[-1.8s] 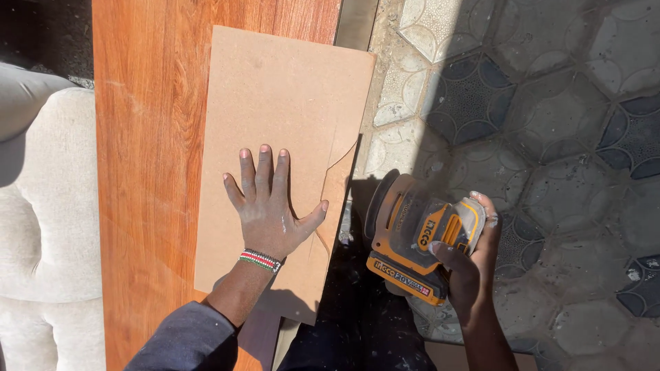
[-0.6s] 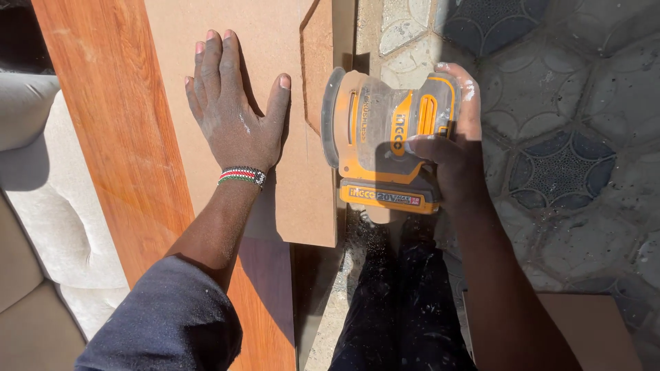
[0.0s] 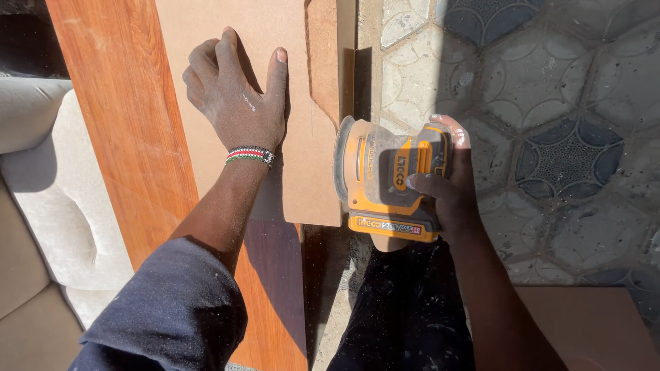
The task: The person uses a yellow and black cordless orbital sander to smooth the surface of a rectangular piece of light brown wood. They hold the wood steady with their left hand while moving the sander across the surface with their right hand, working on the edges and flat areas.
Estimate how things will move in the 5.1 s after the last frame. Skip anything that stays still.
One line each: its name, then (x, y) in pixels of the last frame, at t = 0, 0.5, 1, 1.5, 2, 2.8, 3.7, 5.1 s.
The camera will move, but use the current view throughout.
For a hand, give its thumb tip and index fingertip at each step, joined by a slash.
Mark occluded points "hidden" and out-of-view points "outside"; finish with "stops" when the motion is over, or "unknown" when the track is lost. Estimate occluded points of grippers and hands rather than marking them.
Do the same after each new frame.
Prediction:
yellow and black orbital sander: (392, 177) (380, 234) (377, 143) (373, 241) (382, 199) (376, 242) (375, 251) (377, 225)
light brown board with notched edge: (258, 88) (245, 87) (250, 91) (248, 97) (243, 90) (241, 89) (237, 92) (233, 91)
left hand: (277, 52)/(236, 35) (299, 126)/(253, 90) (269, 123)/(253, 89) (269, 121)/(250, 92) (299, 126)/(248, 92) (293, 127)/(246, 95) (287, 127)/(241, 96) (287, 130)/(243, 98)
right hand: (415, 182)/(434, 122) (401, 235)/(418, 180) (389, 160)/(418, 74) (386, 272)/(410, 208) (400, 205)/(426, 144) (396, 247)/(411, 192) (395, 256)/(408, 196) (399, 218)/(398, 179)

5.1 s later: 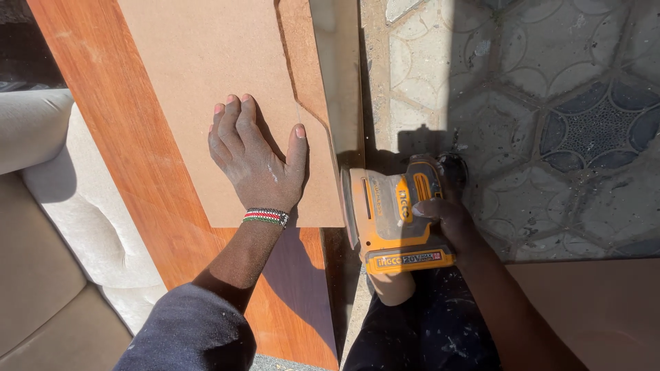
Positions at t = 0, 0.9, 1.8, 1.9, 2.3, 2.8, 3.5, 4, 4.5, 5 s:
yellow and black orbital sander: (397, 216) (389, 202) (384, 185) (389, 209) (387, 183) (386, 183) (382, 200) (340, 115) (394, 245) (380, 106)
light brown board with notched edge: (237, 93) (234, 102) (234, 100) (233, 97) (233, 98) (230, 97) (227, 95) (238, 117) (236, 112) (215, 59)
left hand: (296, 128)/(247, 99) (293, 125)/(245, 99) (288, 125)/(243, 101) (291, 127)/(244, 103) (296, 129)/(248, 103) (294, 130)/(248, 104) (284, 129)/(246, 104) (256, 133)/(249, 100) (282, 133)/(247, 108) (294, 136)/(245, 109)
right hand: (419, 208)/(416, 166) (409, 216)/(434, 146) (407, 194)/(423, 120) (413, 219)/(424, 147) (412, 192)/(425, 112) (408, 194)/(423, 115) (403, 215)/(423, 135) (351, 155)/(332, 62) (408, 268)/(436, 195) (403, 113)/(421, 41)

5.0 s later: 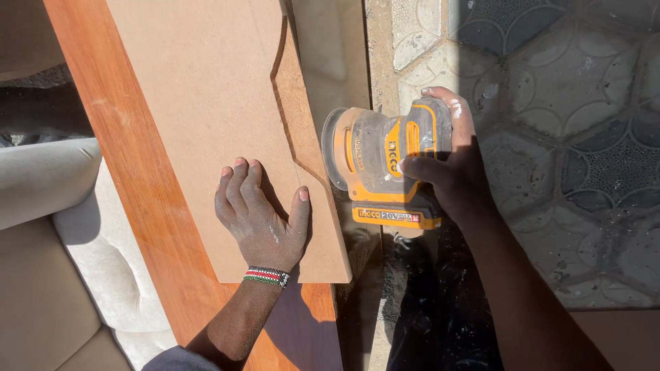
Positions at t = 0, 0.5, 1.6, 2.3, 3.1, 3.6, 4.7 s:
yellow and black orbital sander: (387, 160) (418, 224) (367, 235) (223, 6) (292, 163) (328, 143) (299, 121)
light brown board with notched edge: (227, 122) (231, 126) (239, 131) (213, 144) (229, 130) (229, 131) (253, 134)
left hand: (301, 190)/(255, 165) (302, 191)/(259, 166) (257, 193)/(260, 163) (255, 198)/(232, 173) (254, 107)/(215, 106) (216, 83)/(161, 117) (271, 95)/(197, 90)
right hand: (410, 168)/(424, 98) (438, 229)/(457, 161) (382, 276)/(376, 192) (228, 4)/outside (302, 190)/(280, 77) (341, 181)/(325, 42) (305, 150)/(265, 22)

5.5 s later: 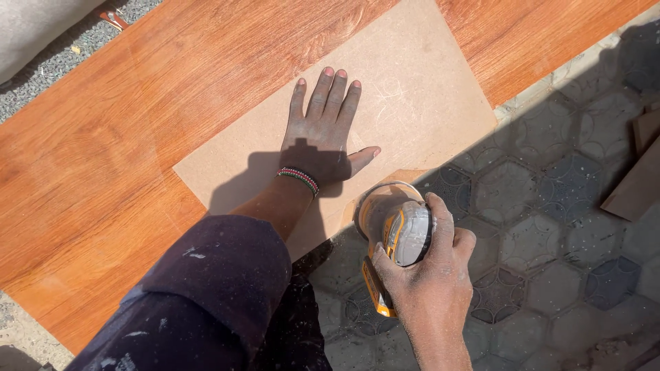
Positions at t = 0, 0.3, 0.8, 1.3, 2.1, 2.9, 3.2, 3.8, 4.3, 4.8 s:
yellow and black orbital sander: (395, 235) (414, 219) (382, 245) (410, 218) (416, 214) (395, 222) (411, 210) (389, 224) (421, 205) (391, 221)
left hand: (376, 151)/(356, 84) (377, 152)/(358, 84) (375, 149)/(357, 85) (374, 147)/(352, 83) (373, 145)/(351, 81) (370, 142)/(353, 80) (372, 142)/(353, 80) (369, 138)/(353, 77) stops
right hand: (377, 251)/(433, 197) (397, 234)/(459, 185) (360, 273)/(405, 213) (389, 233)/(451, 185) (399, 230)/(461, 184) (377, 240)/(426, 186) (390, 223)/(452, 175) (368, 246)/(415, 189) (402, 218)/(466, 171) (372, 238)/(427, 187)

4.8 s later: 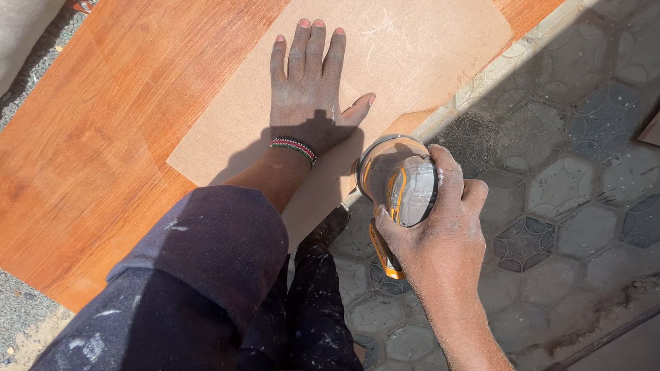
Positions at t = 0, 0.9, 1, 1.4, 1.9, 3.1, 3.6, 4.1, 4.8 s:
yellow and black orbital sander: (397, 193) (436, 166) (431, 165) (391, 207) (429, 162) (323, 291) (332, 282) (344, 262) (337, 261)
light brown board with notched edge: (340, 93) (339, 93) (339, 93) (339, 92) (338, 92) (302, 126) (307, 123) (312, 117) (322, 110)
left hand: (369, 98)/(338, 30) (365, 99)/(337, 31) (364, 99)/(336, 30) (365, 97)/(335, 30) (363, 96)/(335, 29) (322, 146)/(300, 94) (337, 166)/(310, 107) (335, 171)/(309, 111) (346, 116)/(321, 100)
right hand: (379, 213)/(434, 150) (415, 183)/(488, 121) (413, 183)/(481, 121) (373, 239)/(412, 167) (412, 179)/(475, 115) (338, 308)/(364, 267) (345, 300)/(371, 248) (361, 275)/(384, 235) (354, 270)/(374, 233)

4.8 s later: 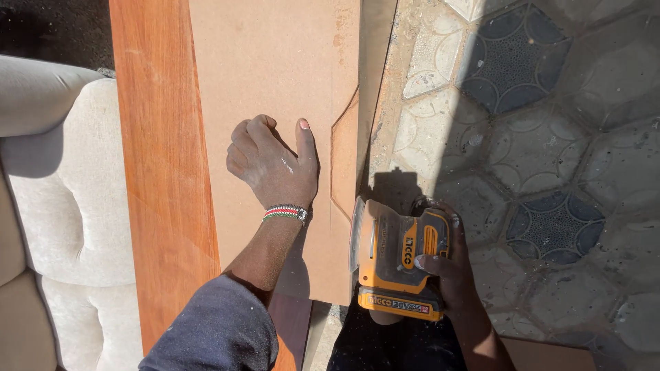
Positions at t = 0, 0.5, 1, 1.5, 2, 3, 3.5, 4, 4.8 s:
yellow and black orbital sander: (402, 258) (415, 135) (401, 242) (411, 176) (411, 224) (434, 292) (435, 277) (458, 180) outside
light brown board with notched edge: (278, 134) (288, 150) (293, 151) (295, 145) (297, 146) (319, 139) (319, 150) (297, 150) (297, 150)
left hand: (300, 124)/(274, 127) (321, 125)/(249, 101) (322, 126)/(249, 102) (322, 124)/(248, 100) (331, 131)/(256, 103) (308, 180)/(233, 182) (361, 180)/(311, 147) (386, 123)/(423, 103) outside
right hand: (423, 259)/(431, 208) (438, 130)/(457, 75) (422, 243)/(437, 191) (426, 176)/(453, 115) (426, 220)/(448, 166) (438, 323)/(481, 254) (440, 307)/(493, 241) (467, 206)/(549, 108) outside

